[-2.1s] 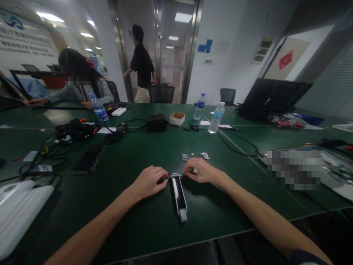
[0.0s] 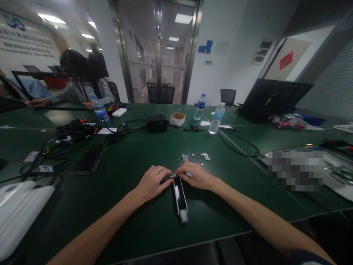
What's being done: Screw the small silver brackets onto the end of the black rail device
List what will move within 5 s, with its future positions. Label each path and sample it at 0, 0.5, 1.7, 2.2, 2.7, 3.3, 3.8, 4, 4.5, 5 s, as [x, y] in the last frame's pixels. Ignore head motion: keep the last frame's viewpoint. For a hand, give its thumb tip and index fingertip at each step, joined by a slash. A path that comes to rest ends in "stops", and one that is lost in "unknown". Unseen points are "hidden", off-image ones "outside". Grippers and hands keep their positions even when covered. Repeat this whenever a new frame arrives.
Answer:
left hand: [171, 180]/[172, 176] [171, 180]/[173, 178] [167, 176]/[169, 176] [165, 177]/[166, 178] [165, 178]/[167, 180] [165, 179]/[166, 181] [166, 179]/[168, 179] stops
right hand: [179, 175]/[175, 176] [177, 178]/[174, 178] [179, 173]/[178, 173] [184, 178]/[185, 177] stops

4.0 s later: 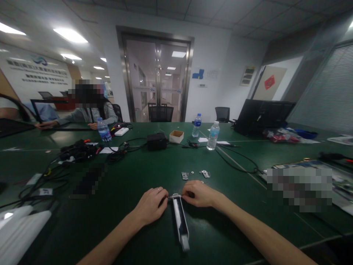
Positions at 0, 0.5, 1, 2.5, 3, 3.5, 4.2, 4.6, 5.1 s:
right hand: [185, 198]/[185, 199] [185, 198]/[185, 200] [185, 198]/[185, 200] [185, 198]/[184, 199] [185, 198]/[185, 199] [185, 197]/[185, 198] [217, 161]/[219, 160] [251, 163]/[261, 161] [262, 167]/[282, 169]

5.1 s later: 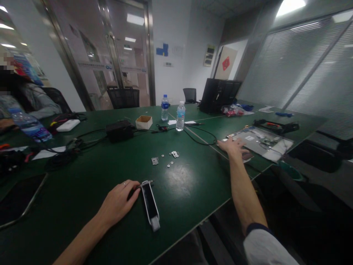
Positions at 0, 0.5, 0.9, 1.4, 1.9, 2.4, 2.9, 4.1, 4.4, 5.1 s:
right hand: [218, 140]/[231, 138] [220, 140]/[233, 140] [217, 139]/[229, 137] [210, 141]/[220, 139] [209, 139]/[219, 137] [212, 139]/[222, 137] [179, 150]/[180, 142] [210, 138]/[220, 138] [218, 137]/[229, 138] [208, 139]/[218, 138]

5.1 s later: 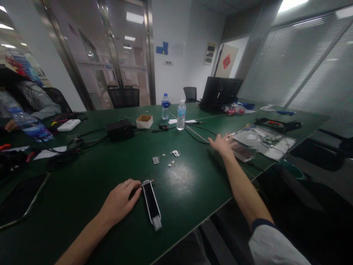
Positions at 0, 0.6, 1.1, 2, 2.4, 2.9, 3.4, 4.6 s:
pinkish smartphone: [242, 152] [237, 149] [236, 148] [226, 145] [226, 144] [226, 144] [228, 144] [230, 147]
right hand: [210, 137]/[219, 137] [222, 142]/[236, 138] [233, 150]/[237, 142] [230, 153]/[231, 138] [229, 153]/[231, 140] [229, 152]/[229, 141] [230, 151]/[235, 140] [231, 152]/[236, 142]

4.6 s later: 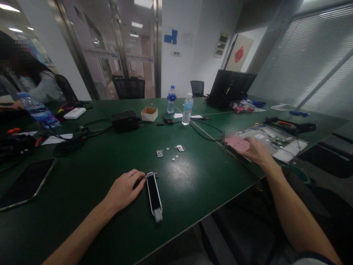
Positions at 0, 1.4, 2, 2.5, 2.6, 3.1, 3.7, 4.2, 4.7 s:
small silver bracket: [180, 148] [180, 148] [180, 148] [180, 148] [180, 148] [179, 149] [160, 155] [130, 173] [131, 182]
pinkish smartphone: [238, 144] [244, 144] [247, 149] [247, 149] [247, 149] [247, 149] hidden hidden hidden
left hand: [144, 180]/[146, 177] [144, 180]/[146, 178] [144, 180]/[146, 178] [144, 181]/[146, 179] [144, 181]/[146, 178] [143, 183]/[145, 178] [141, 179]/[142, 176] [132, 171]/[134, 167] [133, 175]/[136, 174]
right hand: [238, 150]/[243, 140] [238, 146]/[246, 140] [208, 143]/[207, 135] [173, 146]/[171, 144] [174, 148]/[172, 146] [184, 146]/[182, 146] [163, 155]/[160, 153] [152, 166]/[148, 160] [161, 157]/[159, 155]

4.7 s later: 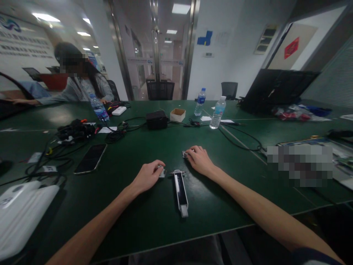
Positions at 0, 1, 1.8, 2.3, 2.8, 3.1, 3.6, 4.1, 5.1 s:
small silver bracket: [185, 154] [202, 159] [196, 161] [194, 163] [193, 163] [192, 167] [189, 171] [187, 172] [186, 172]
left hand: [163, 167]/[165, 166] [167, 172]/[167, 168] [169, 175]/[166, 169] [169, 174]/[167, 169] [169, 175]/[168, 167] [169, 177]/[169, 167] [170, 178]/[170, 168] [169, 176]/[170, 172] [169, 176]/[171, 173]
right hand: [188, 155]/[185, 153] [198, 163]/[198, 163] [195, 165]/[191, 159] [194, 169]/[192, 161] [193, 170]/[188, 161] [194, 173]/[188, 164] [193, 179]/[187, 171] [190, 179]/[185, 172] [197, 154]/[193, 151]

